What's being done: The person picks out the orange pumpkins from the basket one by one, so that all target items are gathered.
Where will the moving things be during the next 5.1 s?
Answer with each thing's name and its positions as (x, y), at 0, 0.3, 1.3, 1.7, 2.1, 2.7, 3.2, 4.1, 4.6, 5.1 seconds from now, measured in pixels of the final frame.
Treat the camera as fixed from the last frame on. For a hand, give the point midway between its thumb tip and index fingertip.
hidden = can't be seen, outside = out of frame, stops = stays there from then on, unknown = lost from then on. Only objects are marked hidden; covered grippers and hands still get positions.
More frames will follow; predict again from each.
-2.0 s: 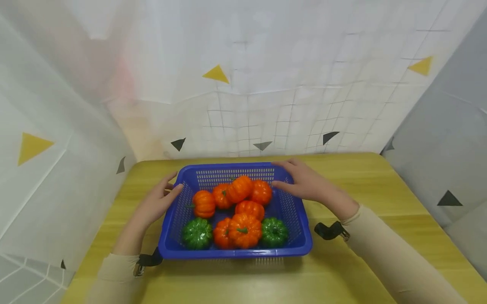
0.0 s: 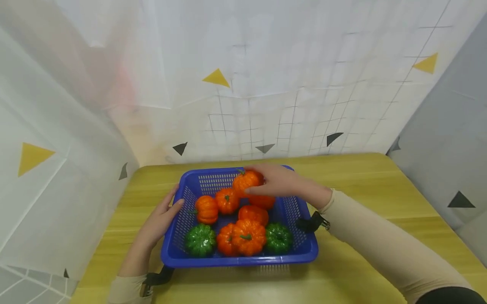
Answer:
small orange pumpkin: (247, 183) (270, 169) (323, 180) (323, 185) stops
right hand: (249, 180) (275, 168) (332, 180) (332, 184) (331, 184) (336, 183) (334, 175) (271, 213) (256, 228) (252, 237)

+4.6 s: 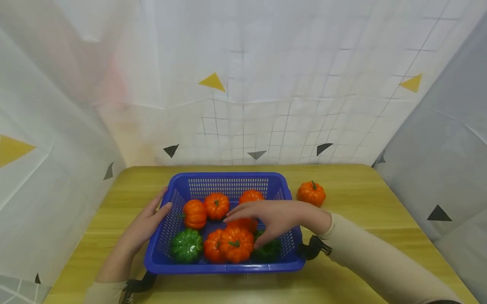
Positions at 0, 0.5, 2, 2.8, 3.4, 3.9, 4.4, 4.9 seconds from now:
small orange pumpkin: (237, 243) (236, 244) (291, 180) (337, 170) (350, 183) (350, 191) stops
right hand: (245, 235) (240, 244) (298, 180) (343, 167) (357, 180) (357, 187) (358, 186) (365, 183)

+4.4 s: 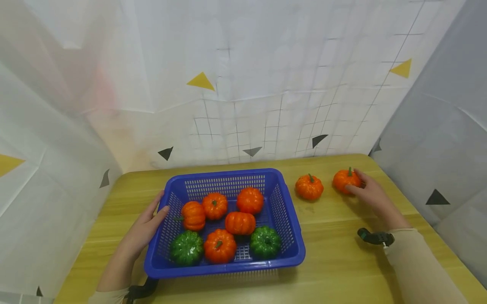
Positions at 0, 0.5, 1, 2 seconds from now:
right hand: (355, 176) (361, 173) (352, 158) (253, 166)

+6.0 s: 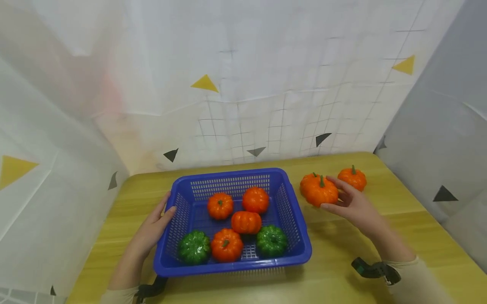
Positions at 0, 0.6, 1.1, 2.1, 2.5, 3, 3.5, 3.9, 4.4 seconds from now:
small orange pumpkin: (322, 193) (322, 213) (324, 214) (325, 212) (325, 212) (322, 218) stops
right hand: (329, 191) (330, 211) (331, 213) (333, 213) (336, 212) (336, 211) (336, 210) (345, 188) (307, 169)

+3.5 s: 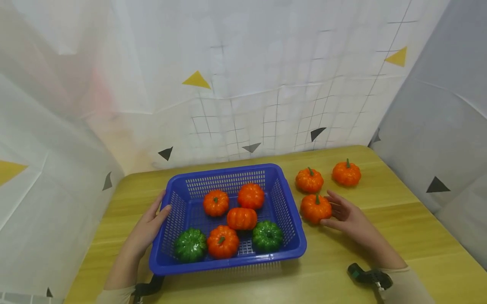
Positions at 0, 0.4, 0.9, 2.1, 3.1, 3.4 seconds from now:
right hand: (331, 205) (339, 183) (301, 165) (219, 193) (216, 207) (215, 201)

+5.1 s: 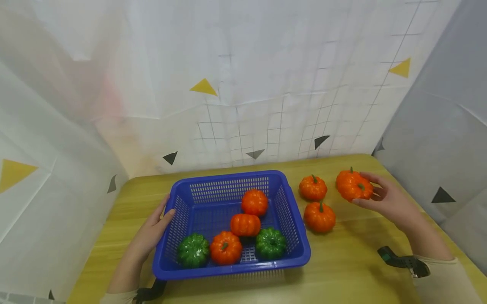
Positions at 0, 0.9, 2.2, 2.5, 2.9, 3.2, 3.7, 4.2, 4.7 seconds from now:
small orange pumpkin: (355, 187) (368, 207) stops
right hand: (363, 186) (378, 204) (382, 200) (384, 192) (345, 176) (317, 174) (266, 193) (242, 215) (243, 226)

